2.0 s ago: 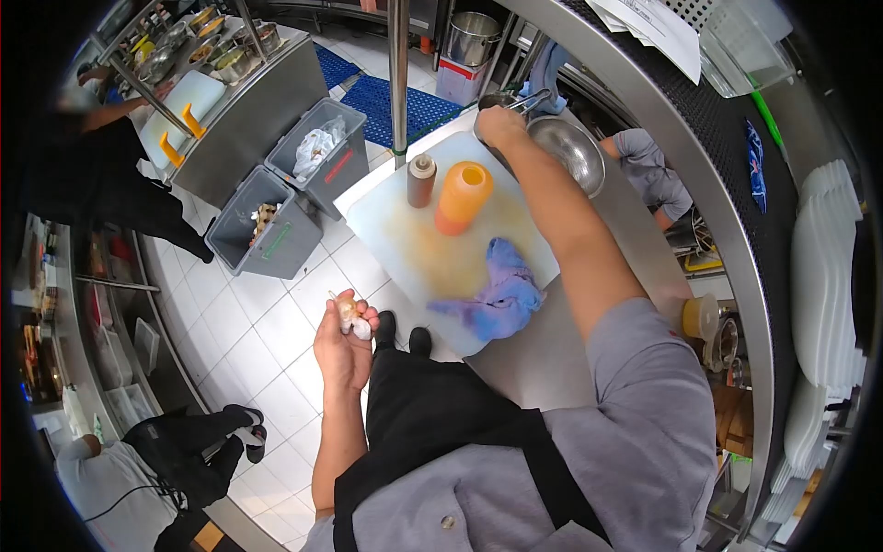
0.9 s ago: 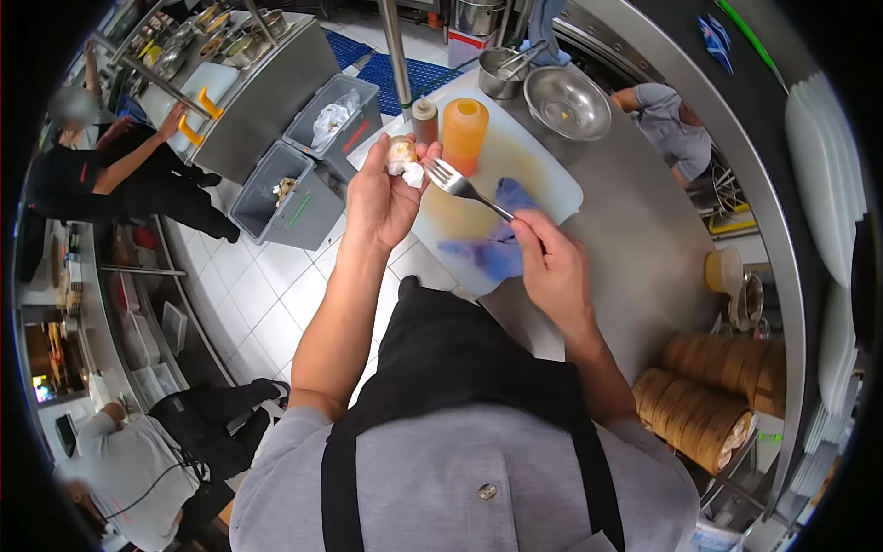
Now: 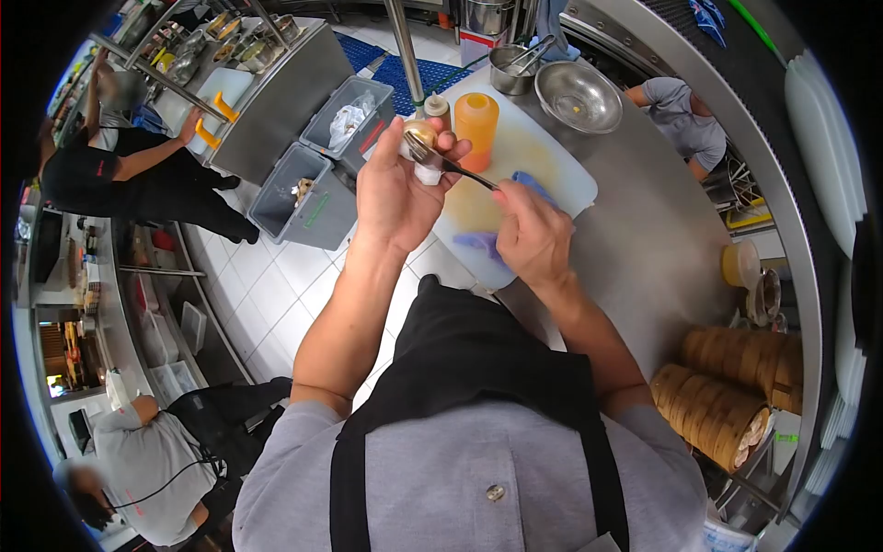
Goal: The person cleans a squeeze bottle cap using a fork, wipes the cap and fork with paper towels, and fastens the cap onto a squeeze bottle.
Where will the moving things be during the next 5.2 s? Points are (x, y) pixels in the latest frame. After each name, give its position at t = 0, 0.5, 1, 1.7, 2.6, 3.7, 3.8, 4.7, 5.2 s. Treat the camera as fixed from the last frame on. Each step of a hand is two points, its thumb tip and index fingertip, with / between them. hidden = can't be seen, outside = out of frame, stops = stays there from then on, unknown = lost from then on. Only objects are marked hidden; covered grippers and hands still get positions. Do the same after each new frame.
translucent squeeze bottle cap: (419, 132) (424, 110) (412, 104) (409, 82) (387, 88) (407, 81) (405, 86) (400, 114) (409, 133)
metal fork: (458, 168) (458, 172) (460, 139) (458, 136) (426, 148) (446, 141) (447, 141) (442, 162) (454, 149)
small crumpled paper wad: (426, 168) (427, 157) (402, 125) (417, 109) (390, 113) (407, 105) (406, 108) (401, 131) (425, 145)
left hand: (392, 122)/(433, 125) (385, 105)/(445, 97) (388, 77)/(426, 90) (371, 80)/(409, 63) (357, 71)/(394, 75) (368, 77)/(413, 68) (371, 85)/(412, 70) (366, 112)/(407, 101) (389, 100)/(424, 120)
right hand: (504, 195)/(504, 192) (478, 208)/(473, 215) (535, 165)/(523, 158) (486, 165)/(483, 166) (445, 182)/(447, 188) (466, 169)/(466, 179) (473, 172)/(469, 181) (467, 186)/(470, 193) (517, 159)/(520, 156)

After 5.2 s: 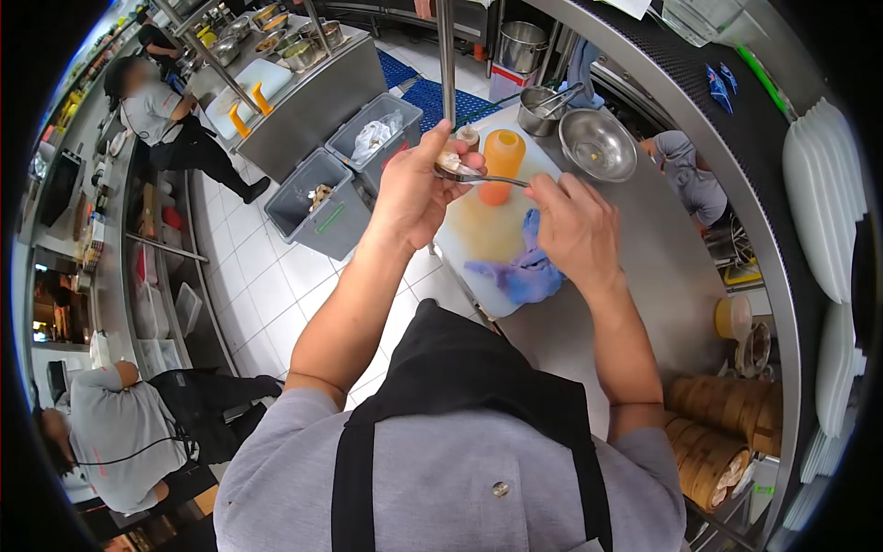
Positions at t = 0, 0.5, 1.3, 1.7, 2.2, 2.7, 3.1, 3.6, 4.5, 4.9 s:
translucent squeeze bottle cap: (450, 157) (462, 131) (464, 126) (479, 153) (447, 162) (453, 172) (417, 179) (289, 168) (279, 139) (305, 148)
metal fork: (487, 178) (485, 179) (487, 170) (511, 185) (506, 193) (525, 177) (487, 170) (374, 106) outside hidden
small crumpled paper wad: (462, 170) (458, 144) (475, 143) (491, 161) (451, 170) (459, 174) (428, 178) (326, 123) hidden hidden
left hand: (437, 124)/(464, 147) (432, 105)/(485, 116) (434, 101)/(478, 115) (456, 120)/(497, 137) (427, 147)/(454, 154) (434, 159)/(456, 162) (391, 161)/(417, 164) (270, 162)/(300, 152) (267, 130)/(289, 130) (295, 136)/(318, 139)
right hand: (541, 195)/(543, 192) (501, 208)/(499, 206) (516, 200)/(514, 194) (543, 202)/(541, 201) (533, 211)/(534, 207) (462, 185)/(470, 164) (443, 189)/(447, 182) (334, 125)/(339, 122) outside unknown

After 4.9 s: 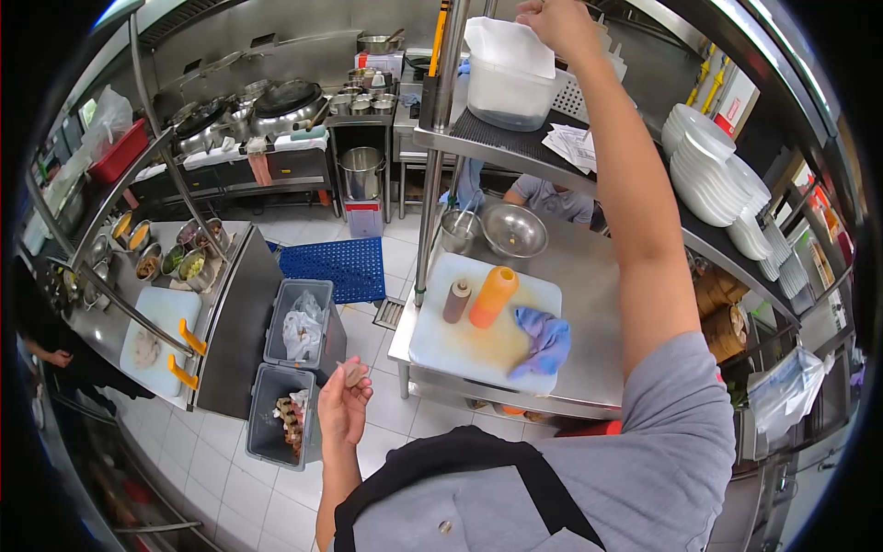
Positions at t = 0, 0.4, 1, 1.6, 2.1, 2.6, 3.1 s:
translucent squeeze bottle cap: (353, 374) (345, 394) (348, 398) (362, 386) (415, 317) (521, 178) (528, 192)
metal fork: (595, 55) (584, 17) hidden hidden (659, 93) (674, 187) (648, 257)
white paper towel: (508, 44) (508, 44) (517, 43) (567, 51) (560, 161) (565, 216) (557, 234)
left hand: (337, 368)/(354, 359) (327, 389)/(340, 377) (330, 395)/(343, 381) (342, 382)/(357, 369) (433, 241)/(436, 232) (566, 180)/(557, 185) (572, 191)/(561, 194)
right hand: (527, 15)/(530, 7) (560, 20)/(565, 25) (569, 27)/(575, 29) (615, 9)/(616, 13) (588, 98)/(574, 93) (596, 157)/(592, 143) (585, 181)/(592, 175)

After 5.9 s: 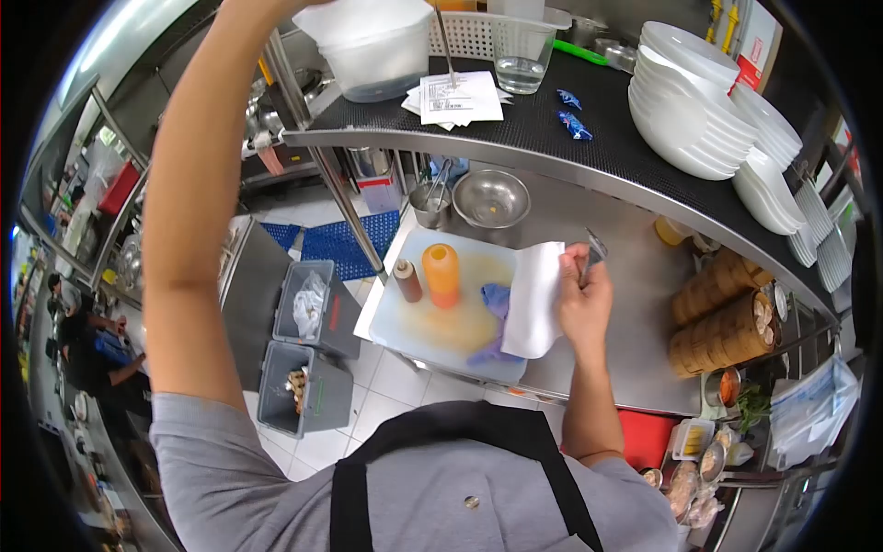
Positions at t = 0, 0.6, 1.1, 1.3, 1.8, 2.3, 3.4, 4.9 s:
metal fork: (589, 259) (439, 357) (453, 351) (449, 357) (470, 342) (487, 346) (483, 330) (464, 331)
white paper towel: (535, 297) (442, 317) (420, 327) (426, 318) (448, 315) (465, 303) (455, 304) (443, 313)
left hand: outside (419, 334)/(436, 325) (386, 346)/(394, 328) (389, 343)/(398, 320) (408, 332)/(425, 305) (446, 323)/(450, 296) (410, 314)/(434, 298) (395, 324)/(419, 300)
right hand: (565, 256)/(566, 254) (445, 362)/(434, 342) (478, 363)/(462, 348) (474, 362)/(457, 348) (484, 348)/(472, 337) (493, 347)/(478, 351) (502, 332)/(492, 323) (485, 347)/(477, 340)

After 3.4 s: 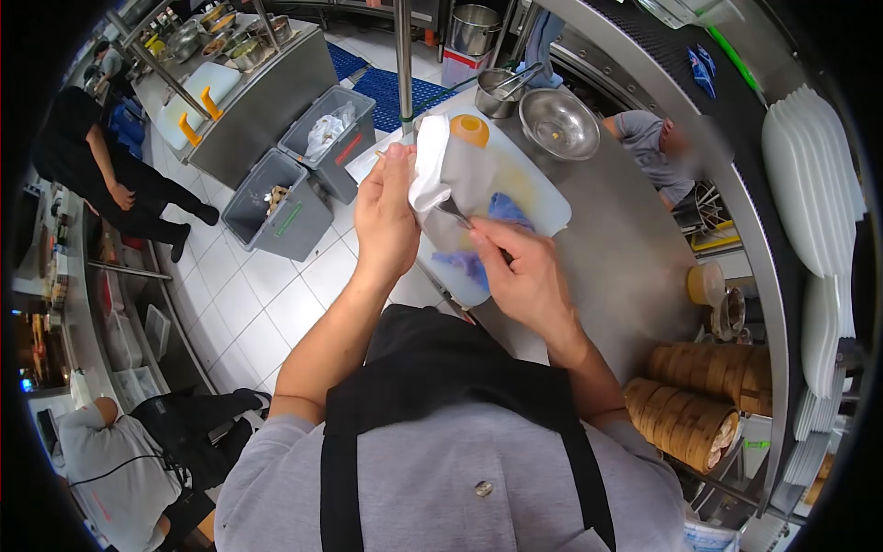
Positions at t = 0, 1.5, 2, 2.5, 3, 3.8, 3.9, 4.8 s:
translucent squeeze bottle cap: hidden hidden hidden hidden hidden (399, 175) (397, 178) (416, 175)
metal fork: (462, 218) (440, 207) (456, 203) (450, 203) (467, 212) (494, 225) (501, 225) (483, 224)
white paper towel: (448, 168) (430, 173) (460, 168) (455, 165) (473, 221) (488, 196) (494, 197) (468, 196)
left hand: (388, 147)/(429, 148) (368, 152)/(413, 145) (400, 153)/(446, 149) (387, 138)/(443, 133) (417, 173)/(480, 183) (374, 159)/(424, 151) (374, 161)/(421, 151) (382, 157)/(442, 141)
right hand: (482, 234)/(478, 218) (453, 239)/(449, 226) (454, 231)/(456, 215) (454, 229)/(452, 211) (484, 231)/(478, 211) (490, 251)/(481, 239) (499, 250)/(485, 238) (489, 253)/(477, 243)

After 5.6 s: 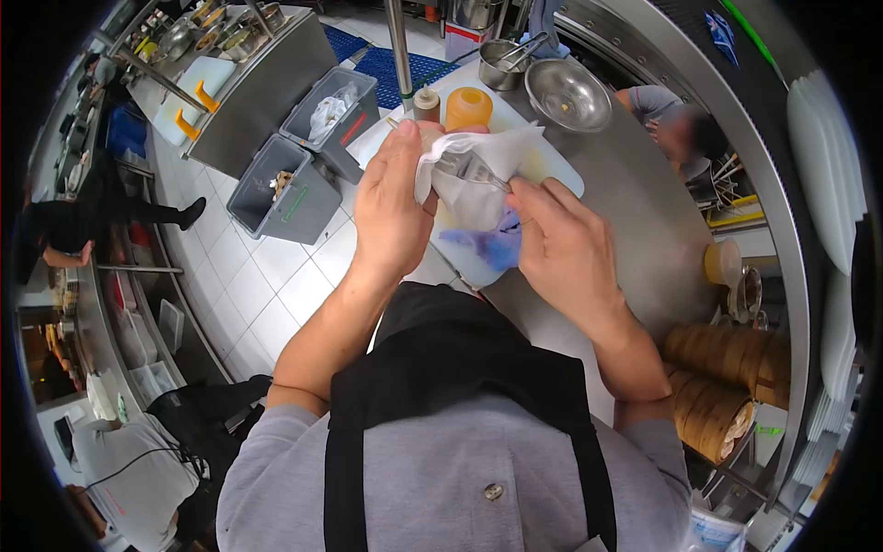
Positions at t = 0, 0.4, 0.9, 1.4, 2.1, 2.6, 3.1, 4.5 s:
translucent squeeze bottle cap: hidden hidden (412, 119) (427, 139) hidden hidden hidden hidden
metal fork: (494, 181) (469, 197) (538, 222) (622, 207) (475, 167) (461, 156) (467, 184) hidden
white paper towel: (472, 168) (450, 183) (447, 179) (522, 166) (451, 168) (439, 173) (442, 197) (462, 179)
left hand: (398, 123)/(450, 130) (403, 112)/(474, 121) (384, 115)/(441, 113) (384, 117)/(461, 110) (394, 109)/(445, 106) (394, 101)/(445, 108) (392, 116)/(433, 125) (397, 108)/(449, 114)
right hand: (524, 210)/(515, 196) (487, 222)/(470, 252) (504, 232)/(500, 225) (540, 194)/(555, 178) (516, 212)/(499, 164) (503, 202)/(484, 161) (486, 193)/(467, 176) (484, 201)/(472, 187)

